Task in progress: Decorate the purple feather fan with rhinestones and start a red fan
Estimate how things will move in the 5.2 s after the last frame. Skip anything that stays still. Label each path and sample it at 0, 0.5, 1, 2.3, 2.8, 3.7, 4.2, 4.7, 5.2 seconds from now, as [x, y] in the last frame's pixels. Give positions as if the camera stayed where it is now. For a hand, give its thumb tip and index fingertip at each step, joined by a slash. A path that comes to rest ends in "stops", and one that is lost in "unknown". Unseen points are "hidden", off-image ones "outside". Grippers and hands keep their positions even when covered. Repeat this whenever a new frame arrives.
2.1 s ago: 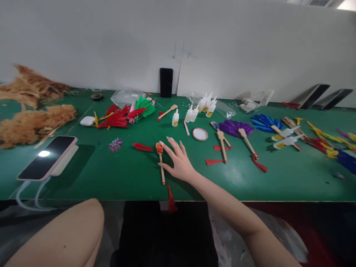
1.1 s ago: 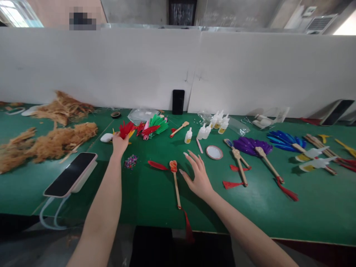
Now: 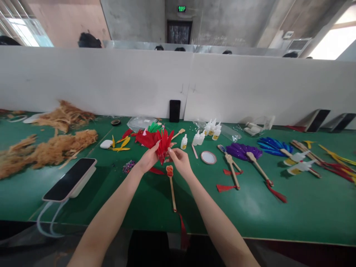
bunch of red feathers: [161, 142] [164, 145] [161, 143] [156, 142] [165, 139] [133, 135] [140, 140] stops
single red feather: hidden hidden [176, 143] [191, 149] [188, 149] [185, 152] [186, 154] [177, 150] [180, 155]
left hand: [162, 143]/[170, 139] [167, 148]/[172, 143] [165, 145]/[166, 138] [159, 141]/[163, 136] [172, 152]/[173, 145] [137, 139]/[135, 141] [156, 143]/[160, 147] [163, 148]/[163, 151] [168, 153]/[163, 154]
right hand: [168, 150]/[168, 154] [163, 156]/[164, 162] [168, 151]/[169, 161] [182, 147]/[171, 150] [180, 147]/[172, 151] [177, 147]/[168, 153] [173, 148]/[166, 148] [179, 145]/[172, 155] [174, 147]/[169, 159]

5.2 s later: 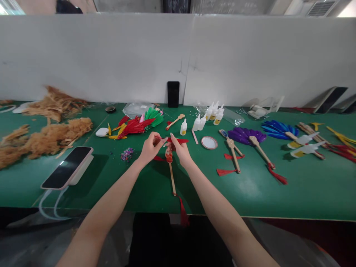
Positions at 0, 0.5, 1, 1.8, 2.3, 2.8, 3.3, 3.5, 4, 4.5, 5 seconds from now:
single red feather: [179, 141] [177, 141] [175, 141] [173, 143] [170, 145] [177, 147] [174, 149] [174, 148] [173, 149] [180, 147] [181, 143]
left hand: [166, 139]/[160, 140] [161, 137]/[160, 140] [159, 135]/[160, 138] [159, 135]/[162, 137] [157, 134]/[161, 134] [162, 137]/[162, 138] [160, 136]/[163, 138] [161, 135]/[163, 138] [162, 134]/[162, 139] [143, 129]/[139, 138] [138, 132]/[131, 143]
right hand: [171, 133]/[167, 146] [171, 134]/[167, 148] [169, 136]/[166, 149] [168, 140]/[166, 149] [167, 142]/[163, 149] [169, 140]/[165, 149] [168, 143]/[163, 147] [168, 142]/[163, 147] [167, 143]/[163, 149] [173, 137]/[167, 148] [173, 134]/[171, 150]

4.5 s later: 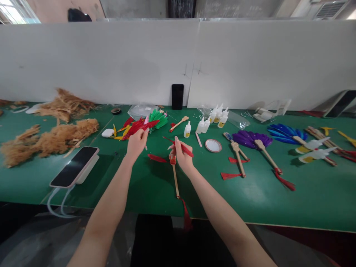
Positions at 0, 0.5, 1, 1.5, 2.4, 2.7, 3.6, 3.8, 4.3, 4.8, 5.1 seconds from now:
single red feather: [184, 149] [183, 146] [181, 148] [187, 144] [185, 145] [185, 145] [180, 147] [179, 141] [167, 156] [158, 145] [157, 155]
left hand: [147, 130]/[144, 140] [142, 134]/[135, 144] [163, 137]/[160, 145] [143, 129]/[141, 138] [145, 141]/[140, 143] [145, 141]/[142, 145] [162, 150]/[160, 147] [170, 159]/[167, 159] [169, 150]/[164, 156] [160, 142]/[156, 143] [162, 150]/[159, 151]
right hand: [177, 139]/[171, 150] [177, 136]/[175, 152] [173, 138]/[172, 154] [180, 134]/[177, 150] [177, 135]/[176, 151] [177, 135]/[175, 151] [167, 144]/[176, 155] [168, 143]/[174, 153] [159, 160]/[173, 165] [175, 140]/[174, 143] [181, 139]/[179, 143]

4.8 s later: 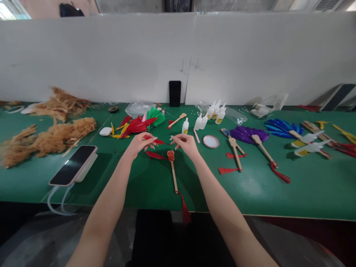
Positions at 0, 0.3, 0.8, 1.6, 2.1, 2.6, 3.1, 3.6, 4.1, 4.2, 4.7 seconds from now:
bunch of red feathers: [136, 126] [136, 126] [136, 126] [136, 126] [136, 126] [136, 126] [136, 126] [125, 118] [171, 129] [173, 130] [176, 127]
single red feather: [154, 141] [155, 149] [156, 151] [156, 152] [156, 152] [160, 154] stops
left hand: [158, 139]/[154, 140] [160, 147]/[157, 148] [162, 150]/[159, 151] [161, 151]/[158, 149] [152, 143]/[154, 144] [139, 136]/[142, 139] [130, 134]/[124, 130] [127, 126]/[127, 128] [169, 141]/[168, 140] [169, 142]/[167, 143] [166, 133]/[164, 141]
right hand: [172, 136]/[172, 140] [178, 136]/[177, 139] [171, 172]/[172, 152] [169, 172]/[169, 158] [170, 172]/[168, 157] [170, 171]/[168, 158] [172, 170]/[168, 155] [174, 168]/[172, 152] [169, 132]/[171, 141] [170, 130]/[173, 141] [172, 133]/[173, 142]

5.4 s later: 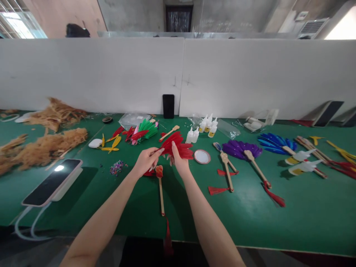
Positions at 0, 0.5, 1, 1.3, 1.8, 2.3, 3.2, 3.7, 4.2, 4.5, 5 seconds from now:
bunch of red feathers: [177, 148] [172, 152] [172, 161] [172, 156] [170, 155] [171, 151] [167, 154] [159, 151] stops
single red feather: hidden [168, 140] [154, 134] [145, 136] [146, 147] stops
single red feather: hidden hidden hidden hidden hidden [163, 141] [131, 138] [151, 137] [163, 148] [171, 151] [172, 152]
left hand: [164, 150]/[161, 158] [157, 144]/[154, 157] [142, 139]/[144, 153] [137, 140]/[138, 149] [155, 149]/[157, 153] [157, 149]/[156, 154] [140, 140]/[142, 145] [155, 146]/[152, 152] [156, 149]/[154, 155] [154, 146]/[157, 156] [157, 148]/[156, 151]
right hand: [173, 143]/[171, 157] [169, 147]/[164, 160] [168, 150]/[164, 163] [167, 147]/[164, 166] [161, 150]/[163, 164] [163, 149]/[164, 162] [161, 150]/[162, 165] [167, 146]/[162, 151] [178, 144]/[165, 154] [167, 147]/[163, 154] [166, 147]/[162, 153]

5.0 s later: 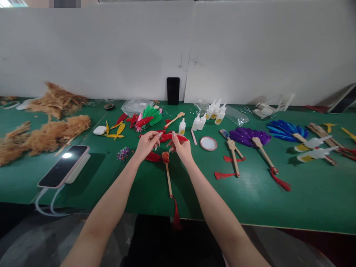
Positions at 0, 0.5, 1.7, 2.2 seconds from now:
single red feather: [178, 138] [181, 140] [180, 145] [177, 146]
right hand: [172, 133]/[168, 139] [173, 133]/[169, 145] [172, 137]/[169, 148] [169, 141]/[166, 149]

